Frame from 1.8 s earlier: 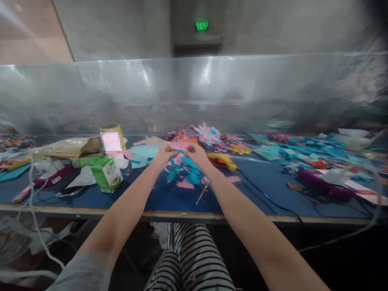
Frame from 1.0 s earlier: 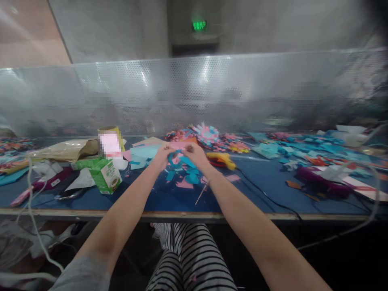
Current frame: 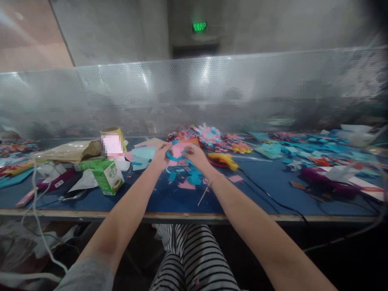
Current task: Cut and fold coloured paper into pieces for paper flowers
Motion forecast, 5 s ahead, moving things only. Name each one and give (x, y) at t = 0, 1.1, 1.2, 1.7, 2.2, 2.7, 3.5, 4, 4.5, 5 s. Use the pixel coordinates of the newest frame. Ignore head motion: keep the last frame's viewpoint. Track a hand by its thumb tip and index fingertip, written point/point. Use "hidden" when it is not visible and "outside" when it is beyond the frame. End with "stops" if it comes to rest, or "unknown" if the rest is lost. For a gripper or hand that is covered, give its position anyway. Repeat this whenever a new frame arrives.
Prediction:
pink and blue paper flower: (176, 150) (178, 153) (179, 153) (180, 155) (180, 154) (181, 154) (154, 148) (147, 151) (147, 148) (153, 148)
left hand: (173, 143)/(168, 146) (176, 146)/(172, 148) (177, 148)/(173, 148) (177, 149)/(174, 148) (178, 150)/(175, 149) (180, 149)/(177, 151) (148, 136)/(144, 138) (139, 137)/(138, 141) (135, 135)/(134, 139) (146, 138)/(145, 140)
right hand: (182, 154)/(183, 149) (184, 149)/(182, 146) (184, 148)/(181, 146) (185, 147)/(184, 149) (186, 147)/(185, 149) (187, 148)/(185, 150) (185, 150)/(184, 148) (157, 162)/(153, 157) (147, 170)/(145, 170) (168, 165)/(166, 165)

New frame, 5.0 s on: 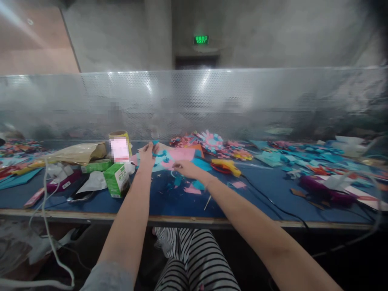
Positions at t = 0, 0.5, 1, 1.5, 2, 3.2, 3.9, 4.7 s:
pink and blue paper flower: (159, 152) (165, 157) (168, 160) (170, 162) (174, 160) stops
yellow hot glue gun: (227, 166) (227, 166) (227, 166) (227, 166) (227, 166) (227, 166) (227, 166) (226, 154)
left hand: (153, 143)/(152, 144) (165, 149)/(164, 149) (169, 153)/(167, 152) (171, 156)/(169, 154) (174, 155)/(171, 154) (178, 155)/(175, 154) stops
right hand: (174, 170)/(172, 170) (171, 190)/(168, 186) (172, 187)/(166, 184) (182, 169)/(180, 168) (186, 157)/(188, 161) (191, 168)/(189, 164) (210, 155)/(204, 154) (226, 158)/(222, 154)

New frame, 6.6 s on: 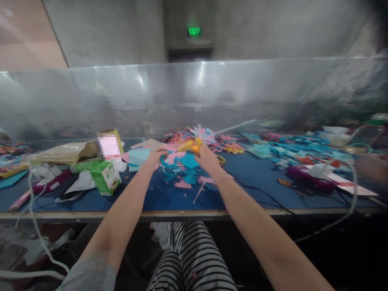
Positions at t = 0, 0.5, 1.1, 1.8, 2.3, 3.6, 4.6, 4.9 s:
pink and blue paper flower: (170, 158) (164, 157) (163, 157) (173, 151) stops
yellow hot glue gun: (192, 145) (213, 157) stops
left hand: (169, 152)/(167, 151) (164, 151)/(160, 150) (164, 151)/(159, 151) (172, 153)/(168, 152) stops
right hand: (196, 155)/(198, 148) (199, 156)/(199, 153) (169, 174)/(166, 173) (178, 152)/(179, 151) stops

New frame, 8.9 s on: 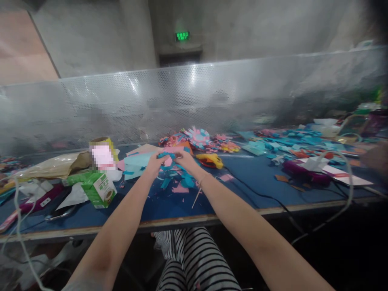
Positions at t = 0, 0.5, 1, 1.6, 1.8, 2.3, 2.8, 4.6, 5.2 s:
pink and blue paper flower: (168, 159) (167, 160) (168, 159) (170, 160) (170, 161) (170, 162) (172, 164) (176, 169) (177, 170)
yellow hot glue gun: (211, 159) (211, 159) (211, 159) (211, 159) (211, 159) (211, 159) (211, 159) (202, 152) (193, 156)
left hand: (171, 156)/(167, 154) (170, 154)/(165, 155) (171, 155)/(167, 156) (171, 157)/(169, 155) (172, 158)/(171, 158) (171, 160)/(170, 161) (173, 162)/(172, 164) (177, 170)/(178, 171) (176, 169)/(177, 171)
right hand: (174, 160)/(172, 155) (175, 160)/(172, 157) (173, 155)/(175, 157) (174, 157)/(177, 160) (174, 158)/(176, 160) (175, 160)/(175, 162) (178, 164)/(175, 164) (204, 159)/(208, 154) (197, 164)/(199, 156)

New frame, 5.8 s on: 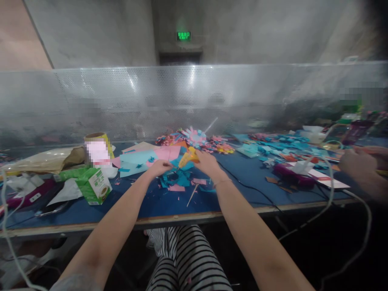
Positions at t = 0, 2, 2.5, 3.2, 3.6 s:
yellow hot glue gun: (190, 155) (203, 151) (216, 159) stops
right hand: (194, 162)/(195, 155) (201, 157)/(209, 152) (185, 164)/(189, 167) (174, 170)/(181, 176) unknown

